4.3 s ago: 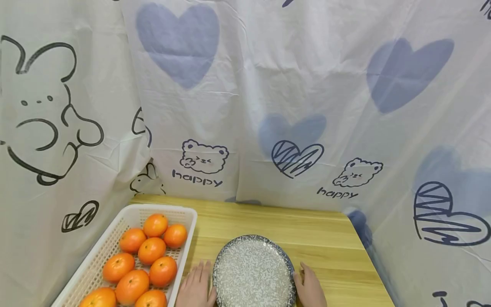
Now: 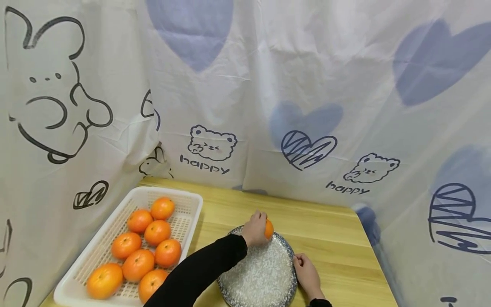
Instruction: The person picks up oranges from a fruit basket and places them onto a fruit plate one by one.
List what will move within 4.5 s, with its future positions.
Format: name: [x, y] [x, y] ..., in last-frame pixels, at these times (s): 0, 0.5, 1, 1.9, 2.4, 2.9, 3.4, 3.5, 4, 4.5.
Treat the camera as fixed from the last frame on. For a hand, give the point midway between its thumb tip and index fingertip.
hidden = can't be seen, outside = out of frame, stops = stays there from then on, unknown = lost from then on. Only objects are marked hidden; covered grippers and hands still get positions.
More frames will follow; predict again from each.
orange: [163, 208] [163, 208] [163, 208] [163, 208] [164, 207] [166, 202] [196, 190] [206, 191] [238, 216] [242, 232]
left hand: [266, 229] [268, 234] [268, 231] [169, 198] [167, 208] [168, 202] [198, 187] [208, 188] [241, 217] [246, 232]

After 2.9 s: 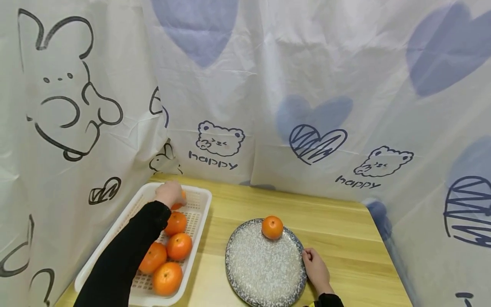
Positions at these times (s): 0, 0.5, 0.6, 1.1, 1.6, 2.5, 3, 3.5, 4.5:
orange: [176, 198] [205, 186] [215, 187] [247, 211] [251, 227] [249, 230] stops
left hand: [178, 197] [207, 183] [216, 184] [249, 212] [255, 227] [254, 231] [254, 232] [254, 224] [187, 196]

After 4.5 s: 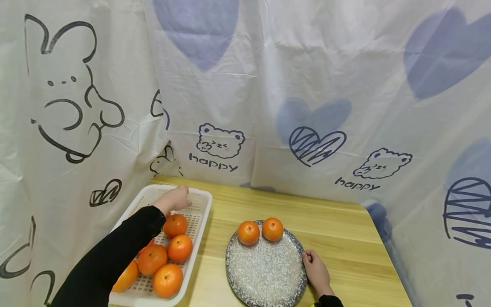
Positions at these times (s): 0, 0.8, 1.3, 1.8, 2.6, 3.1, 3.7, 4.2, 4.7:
orange: [175, 226] [177, 225] [183, 214] [241, 194] [296, 241] [293, 249] stops
left hand: [187, 198] [178, 228] [182, 216] [243, 196] [301, 245] [299, 255] [300, 253] [299, 252] [294, 226]

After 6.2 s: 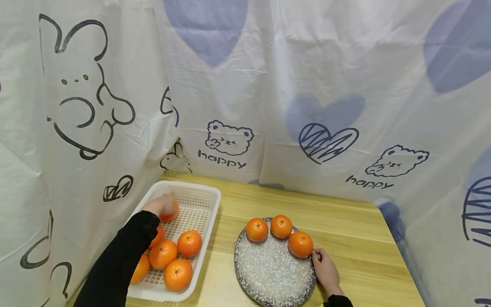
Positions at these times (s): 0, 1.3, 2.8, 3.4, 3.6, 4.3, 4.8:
orange: [168, 211] [177, 199] [278, 253] [277, 253] stops
left hand: [171, 201] [180, 199] [281, 259] [278, 257] [279, 257] [280, 251] [267, 198]

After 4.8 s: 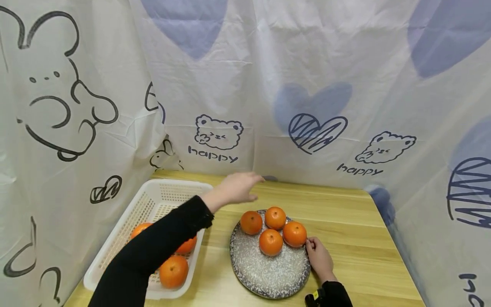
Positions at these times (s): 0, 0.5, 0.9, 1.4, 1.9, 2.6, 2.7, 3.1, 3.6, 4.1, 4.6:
orange: [186, 244] [186, 244] [186, 244] [186, 241] [190, 222] [245, 238] [246, 242] [247, 251] [246, 251] [247, 250] [245, 245]
left hand: [259, 192] [201, 183] [188, 233] [186, 244] [192, 223] [245, 239] [247, 243] [250, 252] [250, 251] [250, 251] [248, 244]

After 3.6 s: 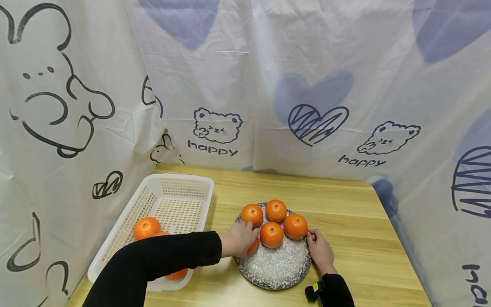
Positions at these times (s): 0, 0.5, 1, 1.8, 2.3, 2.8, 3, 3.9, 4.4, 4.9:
orange: [147, 229] [147, 229] [147, 229] [147, 229] [147, 229] [147, 228] [147, 229] [150, 219] [226, 192] [291, 257]
left hand: [250, 244] [251, 244] [248, 238] [183, 171] [158, 218] [150, 231] [149, 232] [154, 219] [227, 195] [297, 259]

